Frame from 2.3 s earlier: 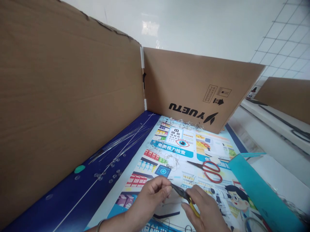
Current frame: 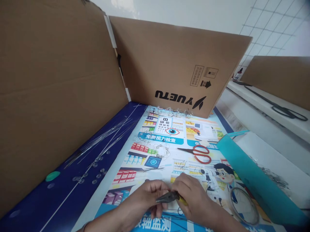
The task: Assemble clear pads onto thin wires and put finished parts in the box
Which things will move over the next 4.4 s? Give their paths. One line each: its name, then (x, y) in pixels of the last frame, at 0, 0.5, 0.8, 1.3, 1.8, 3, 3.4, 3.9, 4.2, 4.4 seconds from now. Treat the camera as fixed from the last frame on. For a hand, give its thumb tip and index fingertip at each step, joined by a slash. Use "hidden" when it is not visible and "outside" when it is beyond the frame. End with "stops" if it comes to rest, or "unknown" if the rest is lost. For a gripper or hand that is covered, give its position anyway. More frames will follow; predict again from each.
yellow-handled pliers: (176, 197) (177, 189) (178, 180) (176, 182) (176, 183) (175, 186) (176, 186) (188, 175) (178, 182) (178, 182)
left hand: (169, 188)/(169, 196) (166, 186)/(163, 192) (158, 174)/(158, 180) (156, 173)/(158, 179) (157, 174)/(159, 179) (157, 176)/(159, 181) (157, 177)/(157, 185) (151, 165)/(151, 170) (158, 172)/(158, 177) (158, 174)/(158, 179)
right hand: (180, 197)/(173, 195) (178, 191)/(172, 185) (177, 183)/(176, 180) (175, 187)/(173, 183) (175, 187)/(173, 183) (173, 189)/(171, 188) (175, 189)/(172, 184) (185, 178)/(184, 175) (178, 187)/(177, 183) (176, 187)/(176, 184)

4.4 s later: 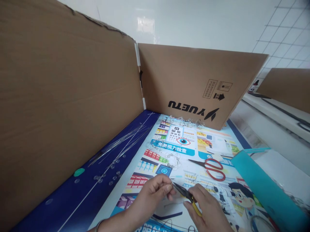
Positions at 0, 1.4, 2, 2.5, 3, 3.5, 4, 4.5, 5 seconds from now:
thin wire piece: (173, 184) (172, 188) hidden hidden (173, 187) (173, 193) (176, 195) (175, 189) (174, 187)
left hand: (172, 185)/(172, 190) (173, 188)/(171, 195) (162, 187)/(165, 195) (163, 193)/(166, 199) (174, 186)/(172, 194) (175, 192)/(172, 201) (176, 196)/(173, 203) (177, 193)/(173, 198) (174, 192)/(171, 196)
right hand: (189, 202)/(188, 198) (186, 204)/(183, 200) (194, 205)/(190, 203) (205, 207)/(198, 207) (192, 200)/(190, 194) (191, 198)/(189, 189) (194, 198)/(191, 189) (194, 201)/(190, 193) (189, 207)/(189, 206)

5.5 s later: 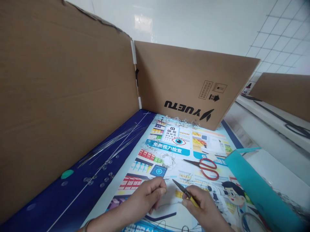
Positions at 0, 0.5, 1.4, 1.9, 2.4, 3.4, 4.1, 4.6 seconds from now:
yellow-handled pliers: (189, 196) (189, 197) (184, 193) (186, 189) (186, 190) (186, 194) (186, 193) (184, 193)
left hand: (166, 189)/(163, 196) (168, 188)/(164, 196) (148, 170)/(146, 175) (157, 176)/(156, 181) (156, 180)/(156, 177) (151, 183)/(154, 184) (159, 176)/(162, 179) (157, 179)/(160, 183)
right hand: (184, 200)/(186, 204) (183, 201)/(184, 202) (181, 197)/(181, 195) (181, 192)/(181, 189) (182, 194)/(181, 191) (182, 197)/(181, 192) stops

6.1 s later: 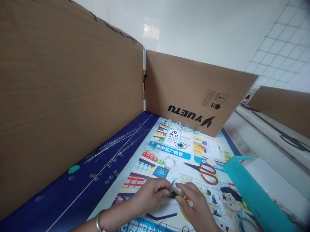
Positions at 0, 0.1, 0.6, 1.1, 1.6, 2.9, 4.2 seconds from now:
yellow-handled pliers: (177, 196) (178, 197) (181, 205) stops
red-handled scissors: (201, 170) (201, 170) (201, 170) (201, 170) (201, 170) (201, 170) outside
thin wire piece: (172, 185) (173, 189) (167, 185) (168, 189) (170, 192) (178, 205) (251, 221)
left hand: (167, 193)/(169, 199) (167, 195)/(168, 202) (157, 167)/(165, 175) (145, 162)/(157, 168) (173, 194)/(169, 202) (180, 208)/(174, 210) (257, 224)/(246, 221)
right hand: (178, 197)/(175, 188) (173, 195)/(171, 188) (169, 180)/(167, 184) (156, 184)/(153, 186) (173, 190)/(170, 195) (184, 203)/(181, 199) outside/(259, 230)

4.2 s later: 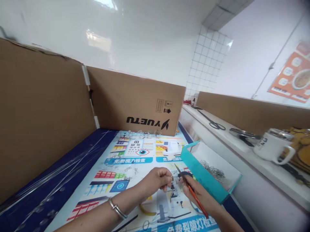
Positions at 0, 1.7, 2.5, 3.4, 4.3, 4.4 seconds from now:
red-handled scissors: (189, 187) (200, 189) (166, 166) stops
left hand: (174, 179)/(172, 182) (173, 172)/(172, 177) (116, 189)/(122, 185) (119, 188)/(123, 186) (121, 190)/(124, 189) (121, 190)/(124, 190)
right hand: (184, 187)/(181, 184) (195, 187)/(194, 181) (169, 166)/(163, 162) (171, 181)/(168, 183) (168, 185)/(167, 184) (164, 195)/(163, 198)

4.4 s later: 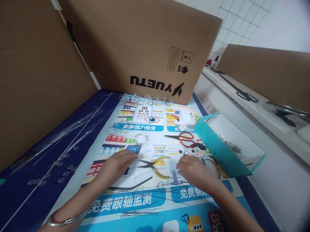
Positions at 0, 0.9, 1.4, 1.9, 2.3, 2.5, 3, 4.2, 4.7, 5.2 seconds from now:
left hand: (134, 159)/(138, 158) (133, 158)/(138, 159) (133, 159)/(136, 159) (133, 159)/(137, 159) (134, 160)/(138, 159) (134, 160)/(138, 159) (135, 161)/(138, 158) (120, 154)/(124, 153) (100, 148)/(106, 147) (104, 149)/(109, 149)
right hand: (182, 169)/(180, 170) (188, 168)/(187, 170) (158, 187)/(156, 187) (187, 171)/(187, 176) (190, 171)/(190, 176) (187, 172)/(186, 173) (190, 226)/(189, 223) (176, 186)/(172, 180) (170, 183)/(163, 185) (166, 195)/(161, 184)

